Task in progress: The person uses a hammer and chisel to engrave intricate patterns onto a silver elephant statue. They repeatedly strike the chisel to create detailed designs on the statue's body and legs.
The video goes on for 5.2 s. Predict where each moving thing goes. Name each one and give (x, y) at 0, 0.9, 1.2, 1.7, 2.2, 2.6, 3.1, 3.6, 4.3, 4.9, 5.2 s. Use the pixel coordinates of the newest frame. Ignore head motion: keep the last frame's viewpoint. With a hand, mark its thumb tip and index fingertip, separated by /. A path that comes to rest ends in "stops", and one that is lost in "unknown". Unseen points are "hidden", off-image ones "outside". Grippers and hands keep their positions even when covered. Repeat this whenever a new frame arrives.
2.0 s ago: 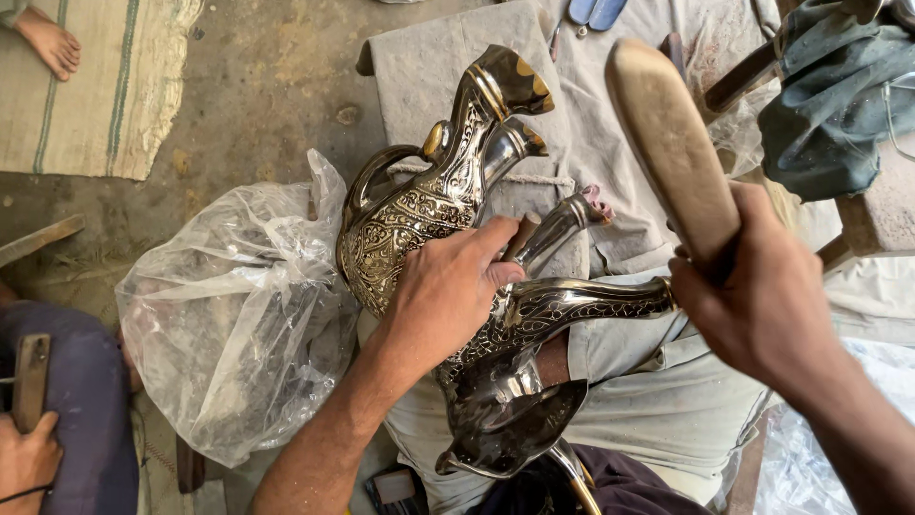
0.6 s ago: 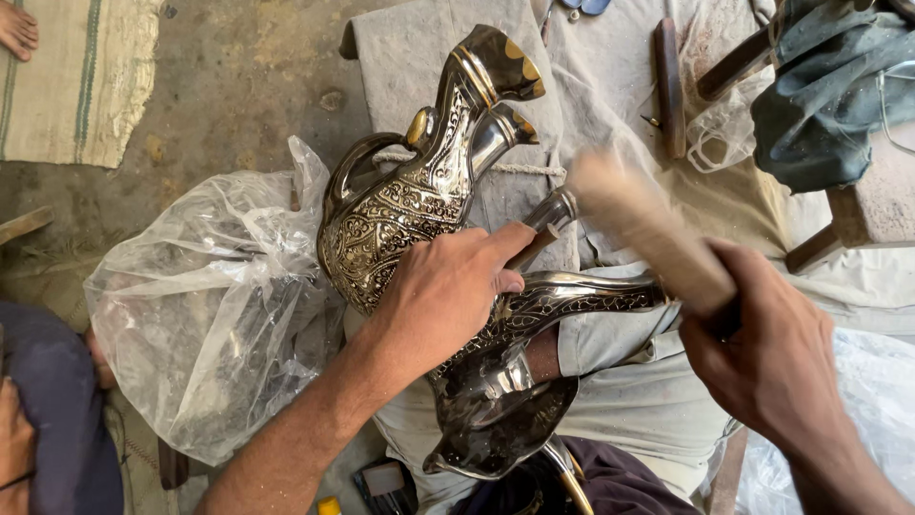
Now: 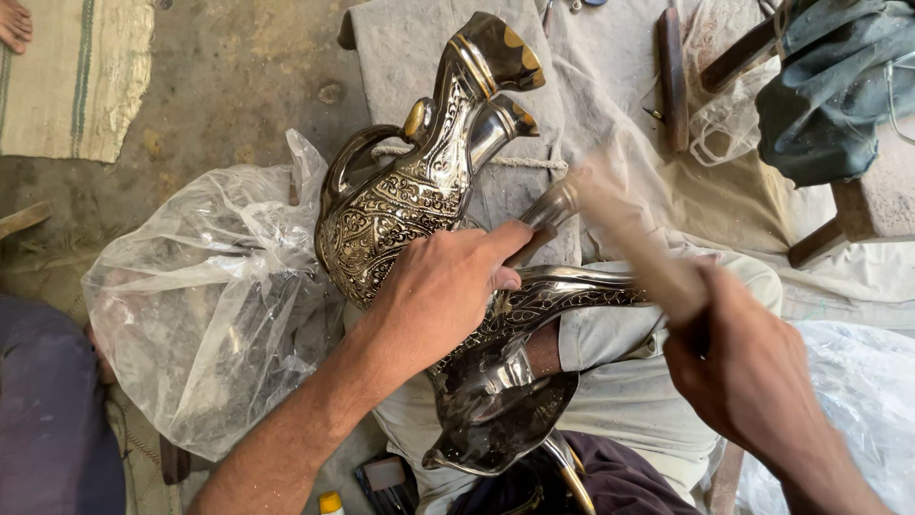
wooden mallet block: (650, 250) (714, 246) (676, 258) (620, 288) (638, 303) (708, 298) (709, 226) (578, 135) (576, 190) (601, 172) (568, 226)
small metal chisel: (528, 249) (528, 260) (526, 263) (528, 274) (538, 281) (448, 217) (453, 221) (472, 228) (489, 235) (495, 242) (492, 247)
left hand: (521, 270)/(522, 238) (519, 280)/(522, 251) (521, 294)/(523, 254) (520, 298)/(540, 258) (518, 304)/(535, 272) (471, 236)/(463, 201) (480, 241)/(457, 211) (494, 255)/(472, 217) (505, 259)/(492, 218) (512, 267)/(499, 223) (504, 270)/(498, 235)
right hand: (679, 323)/(696, 270) (665, 332)/(697, 284) (666, 337)/(688, 281) (651, 348)/(680, 292) (632, 360)/(670, 309) (652, 367)/(685, 326) (659, 308)/(717, 247) (675, 231)/(662, 191) (648, 257)/(657, 230) (648, 295)/(652, 254) (637, 299)/(655, 247)

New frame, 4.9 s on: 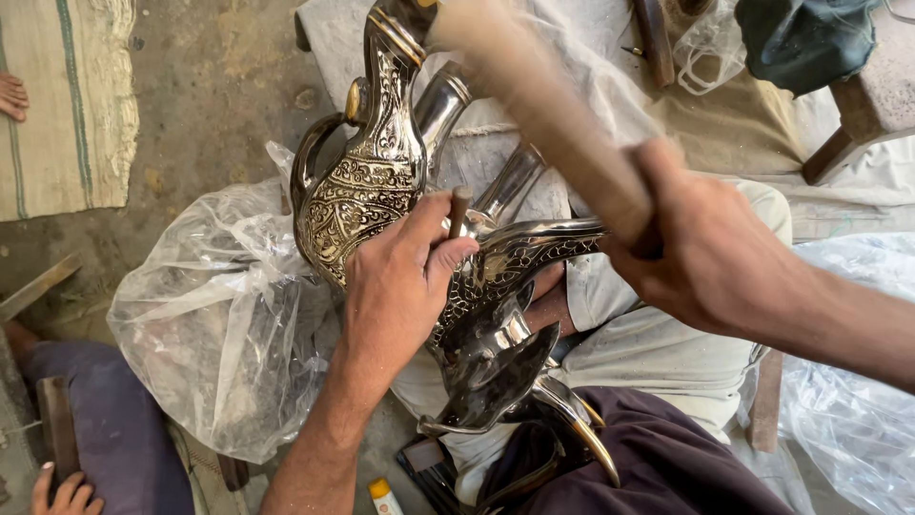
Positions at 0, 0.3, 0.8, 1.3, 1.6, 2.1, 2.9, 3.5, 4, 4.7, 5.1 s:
wooden mallet block: (560, 126) (537, 188) (593, 143) (582, 142) (548, 198) (580, 187) (664, 166) (673, 174) (671, 185) (668, 200) (670, 208)
small metal chisel: (456, 217) (458, 223) (455, 226) (457, 223) (459, 233) (463, 222) (481, 233) (487, 236) (491, 246) (492, 256) (496, 258)
left hand: (476, 239)/(457, 198) (473, 244)/(462, 210) (473, 250)/(458, 209) (475, 248)/(459, 205) (474, 252)/(459, 214) (474, 251)/(465, 212) (463, 258)/(480, 222) (470, 258)/(477, 230) (458, 260)/(484, 234) (457, 271)/(488, 241) (452, 272)/(485, 247)
right hand: (632, 243)/(629, 200) (620, 248)/(628, 192) (611, 249)/(633, 191) (628, 255)/(646, 220) (610, 246)/(634, 193) (614, 262)/(636, 221) (610, 264)/(628, 236) (598, 269)/(620, 244) (605, 277)/(630, 248) (598, 285)/(623, 253) (608, 278)/(626, 270)

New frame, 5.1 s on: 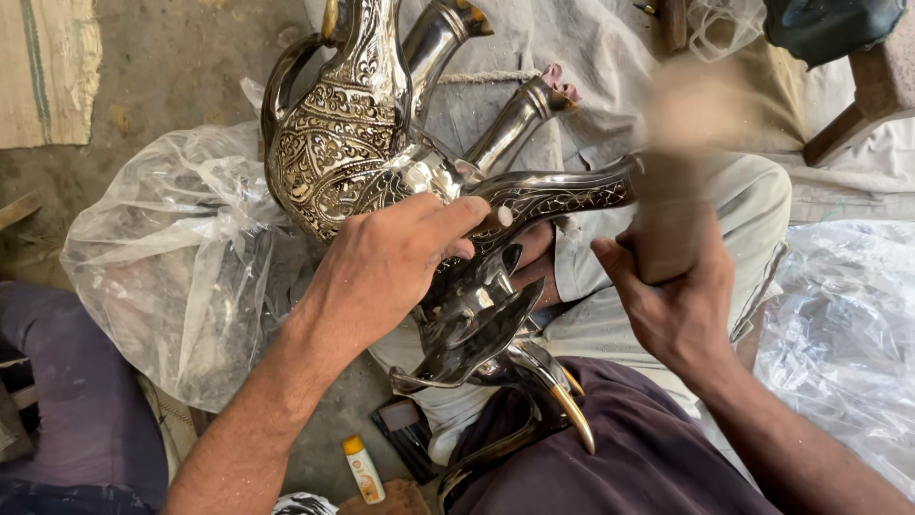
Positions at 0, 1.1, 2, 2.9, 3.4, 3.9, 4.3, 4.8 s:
wooden mallet block: (681, 179) (570, 229) (587, 225) (727, 172) (746, 162) (674, 218) (682, 185) (731, 168)
small metal chisel: (490, 222) hidden (482, 241) (473, 248) (470, 252) (470, 257) stops
left hand: (443, 234)/(480, 209) (450, 242)/(477, 240) (442, 251)/(474, 223) (444, 258)/(466, 229) (446, 257)/(464, 231) (433, 263)/(462, 236) (438, 262)/(461, 243) (435, 261)/(464, 246)
right hand: (607, 251)/(627, 243) (615, 245)/(646, 215) (631, 243)/(647, 218) (641, 246)/(654, 230) (661, 228)/(675, 206) (655, 229)/(671, 197) (648, 215)/(680, 198) (648, 219)/(683, 182)

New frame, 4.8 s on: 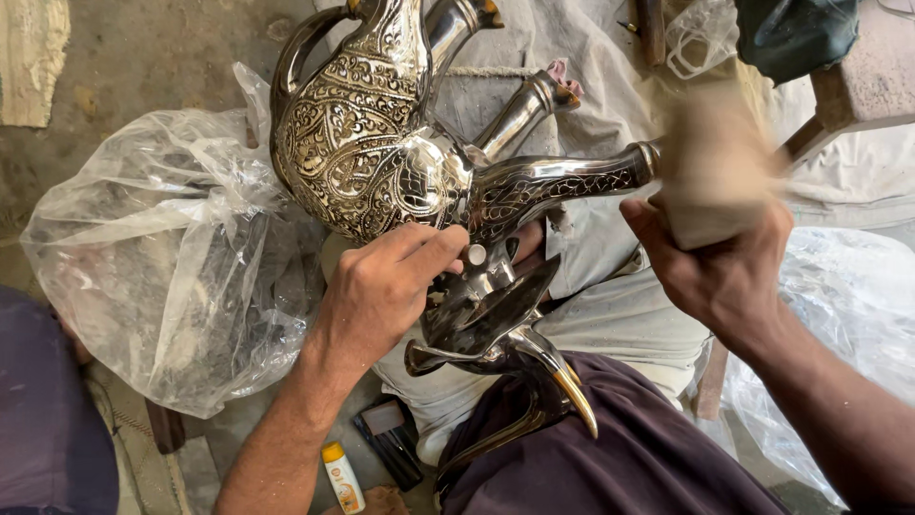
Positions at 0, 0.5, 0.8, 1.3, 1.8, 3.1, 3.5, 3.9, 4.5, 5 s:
wooden mallet block: (715, 169) (748, 124) (617, 205) (564, 223) (532, 228) (378, 264) (440, 222) (824, 166) (804, 216) (806, 209)
small metal chisel: (469, 256) (467, 251) (453, 259) hidden hidden hidden (380, 302) (337, 350) hidden hidden
left hand: (432, 254)/(466, 237) (432, 257)/(458, 233) (450, 261)/(447, 241) (426, 261)/(438, 243) (433, 263)/(438, 255) (421, 282)/(409, 281) (407, 286)/(397, 285) (361, 337)/(345, 331) (425, 417)/(398, 391) (453, 380)/(432, 377)
right hand: (639, 216)/(672, 181) (649, 198)/(658, 184) (643, 197)/(659, 185) (639, 204)/(642, 184) (601, 217)/(602, 175) (482, 209)/(427, 155) (548, 181)/(510, 132) (750, 219)/(779, 218) (740, 233)/(750, 242) (744, 236)/(751, 249)

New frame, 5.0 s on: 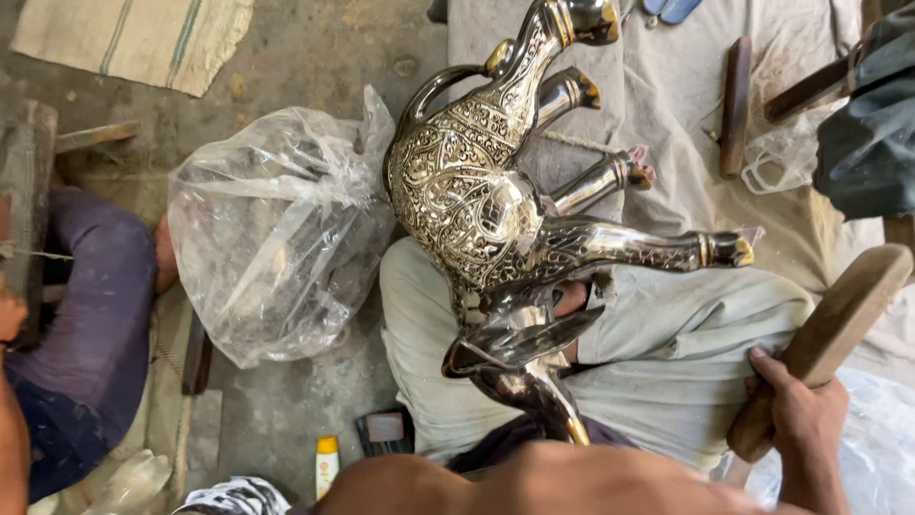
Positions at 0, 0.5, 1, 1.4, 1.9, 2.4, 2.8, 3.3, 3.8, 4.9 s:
wooden mallet block: (823, 348) (810, 350) (769, 292) (698, 277) (701, 276) (635, 273) (751, 252) (733, 250) (747, 246) (636, 269)
small metal chisel: hidden (390, 245) (544, 231) (549, 236) (552, 247) (549, 245) (553, 242) (553, 240) (552, 239) (542, 244)
left hand: (460, 379)/(445, 368) (427, 252)/(406, 234) (538, 263)/(552, 213) (533, 264)/(548, 226) (529, 264)/(540, 237) (535, 265)/(544, 230) (528, 265)/(540, 236) (531, 264)/(539, 232) (527, 263)/(532, 235) (520, 255)/(534, 234)
right hand: (759, 358)/(766, 373) (752, 360)/(760, 375) (694, 340)/(739, 310) (663, 323)/(698, 283) (655, 319)/(689, 280) (670, 314)/(691, 273) (660, 315)/(679, 281) (662, 307)/(698, 262) (670, 309)/(699, 262) (674, 314)/(695, 270)

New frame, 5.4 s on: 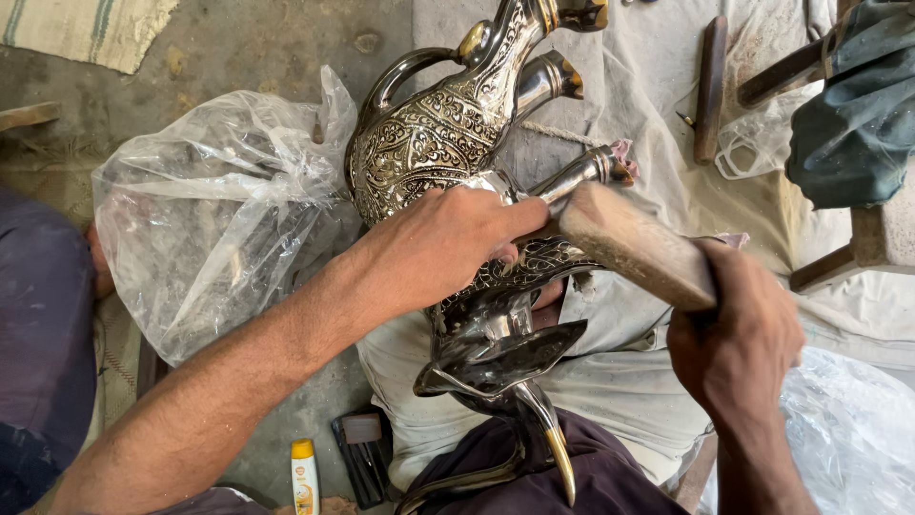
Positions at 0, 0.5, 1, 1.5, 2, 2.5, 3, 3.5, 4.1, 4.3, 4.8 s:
wooden mallet block: (643, 252) (669, 247) (726, 241) (779, 242) (644, 255) (756, 242) (646, 250) (679, 263) (756, 232) (637, 202) (498, 284)
small metal chisel: (542, 232) (544, 235) (539, 235) (536, 232) (541, 235) (536, 232) (534, 233) (529, 234) (422, 272) (424, 269) hidden
left hand: (509, 237)/(537, 219) (512, 239)/(531, 230) (500, 233)/(528, 221) (499, 240)/(517, 225) (500, 242)/(522, 223) (493, 245)/(522, 223) (494, 236)/(523, 219) (491, 232)/(515, 219) (454, 262)/(429, 257) (452, 268)/(440, 259) (456, 275)/(446, 262)
right hand: (680, 292)/(710, 253) (666, 302)/(696, 261) (662, 299)/(689, 261) (659, 297)/(677, 269) (665, 296)/(685, 269) (655, 302)/(675, 274) (678, 295)/(700, 268) (683, 307)/(711, 275) (717, 291)/(762, 244) (734, 243)/(726, 180) (617, 225)/(587, 165)

